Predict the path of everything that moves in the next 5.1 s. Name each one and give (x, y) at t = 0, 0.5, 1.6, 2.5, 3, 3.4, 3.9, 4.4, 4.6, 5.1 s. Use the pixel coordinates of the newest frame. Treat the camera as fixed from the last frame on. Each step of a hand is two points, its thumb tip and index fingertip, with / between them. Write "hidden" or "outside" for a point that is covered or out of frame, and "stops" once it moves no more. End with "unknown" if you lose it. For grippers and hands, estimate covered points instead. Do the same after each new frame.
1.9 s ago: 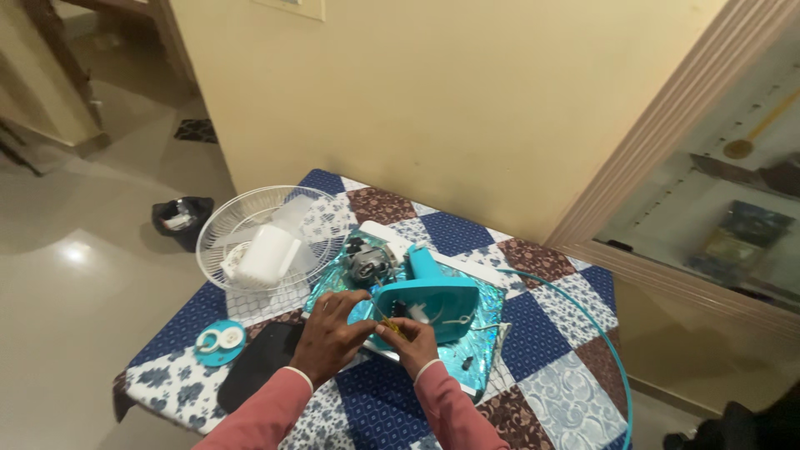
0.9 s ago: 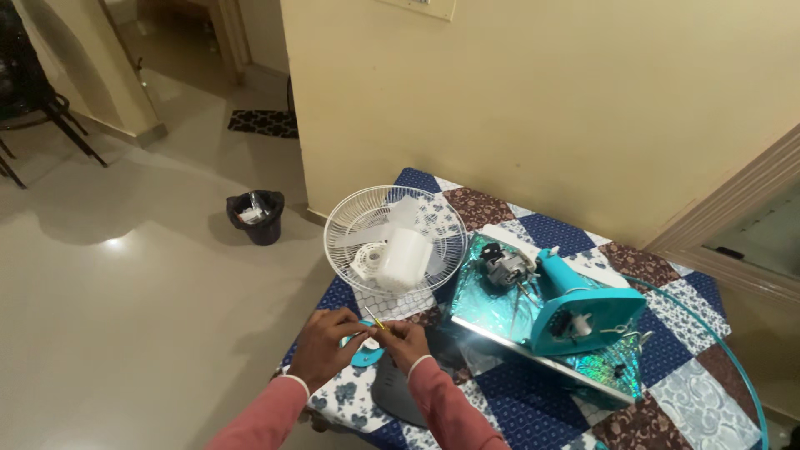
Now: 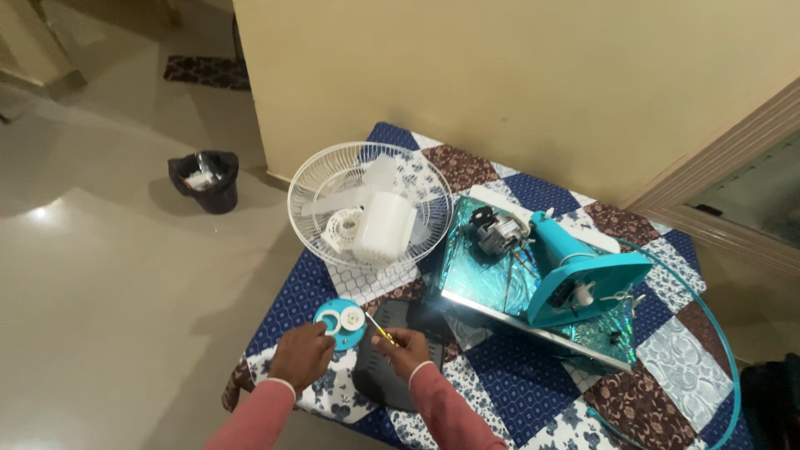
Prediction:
yellow-handled screwdriver: (382, 331) (391, 333) (462, 349) (596, 358) (598, 329) (596, 329) (644, 320) (645, 303) (653, 308) (672, 305)
teal fan base with attached motor: (584, 281) (584, 281) (584, 281) (572, 291) (559, 294) (556, 296) (549, 277) (541, 289) (544, 288) (529, 294)
left hand: (331, 348)/(328, 348) (322, 350)/(326, 349) (456, 348)/(455, 340) (565, 348)/(546, 305) (558, 314)/(531, 286) (537, 290)/(527, 280) (533, 248)/(520, 248) (530, 253)/(517, 252) (539, 252)/(526, 251) (516, 258)/(511, 250)
right hand: (376, 340)/(376, 338) (387, 343)/(387, 341) (463, 366)/(457, 351) (592, 367)/(588, 361) (594, 342)/(592, 335) (589, 339)/(592, 334) (625, 317)/(635, 299) (622, 301)/(612, 288) (625, 303)/(627, 283) (641, 303)/(632, 287)

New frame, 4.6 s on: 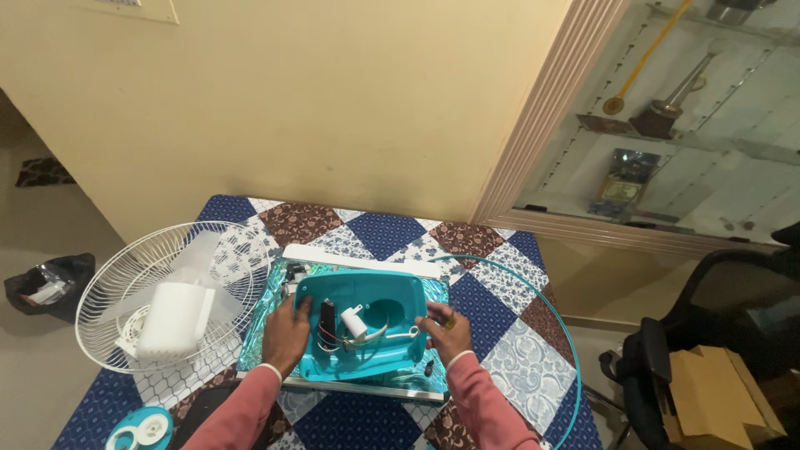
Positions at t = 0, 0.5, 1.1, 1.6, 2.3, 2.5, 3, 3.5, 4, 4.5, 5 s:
yellow-handled screwdriver: (449, 320) (466, 312) hidden hidden hidden hidden hidden hidden hidden hidden (437, 368)
teal fan base with attached motor: (360, 323) (349, 333) (315, 369) (326, 390) (351, 361) (352, 353) (355, 343) (346, 352) (330, 347) (341, 336) (350, 336)
left hand: (307, 298)/(307, 297) (299, 306)/(303, 297) (263, 343)/(273, 346) (278, 387)/(278, 374) (294, 374)/(302, 365) (304, 366)/(308, 364) (312, 362)/(317, 361) (280, 357)/(294, 334) (266, 343)/(274, 319) (282, 332)/(292, 307) (308, 333)/(294, 314)
right hand: (420, 322)/(426, 301) (436, 318)/(434, 303) (370, 341)/(360, 341) (379, 352)/(376, 359) (423, 341)/(421, 319) (428, 374)/(431, 343) (451, 354)/(440, 335) (436, 359)/(432, 351) (419, 369)/(418, 363) (432, 357)/(423, 349) (435, 372)/(422, 357)

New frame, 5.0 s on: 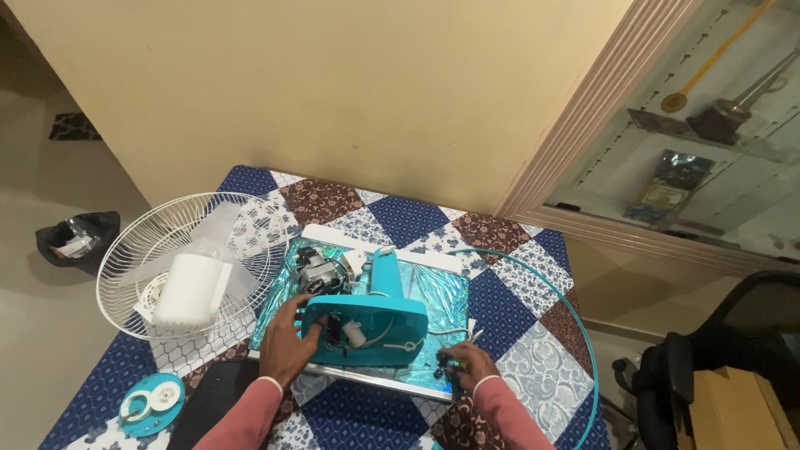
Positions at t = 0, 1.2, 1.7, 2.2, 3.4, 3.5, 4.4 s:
yellow-handled screwdriver: (451, 363) hidden hidden (465, 350) hidden hidden hidden
left hand: (323, 318)/(310, 297) (300, 355)/(292, 332) (299, 361)/(298, 359) (396, 372)/(400, 360) (419, 359)/(421, 349) (418, 359)/(420, 350) (414, 363)/(416, 354)

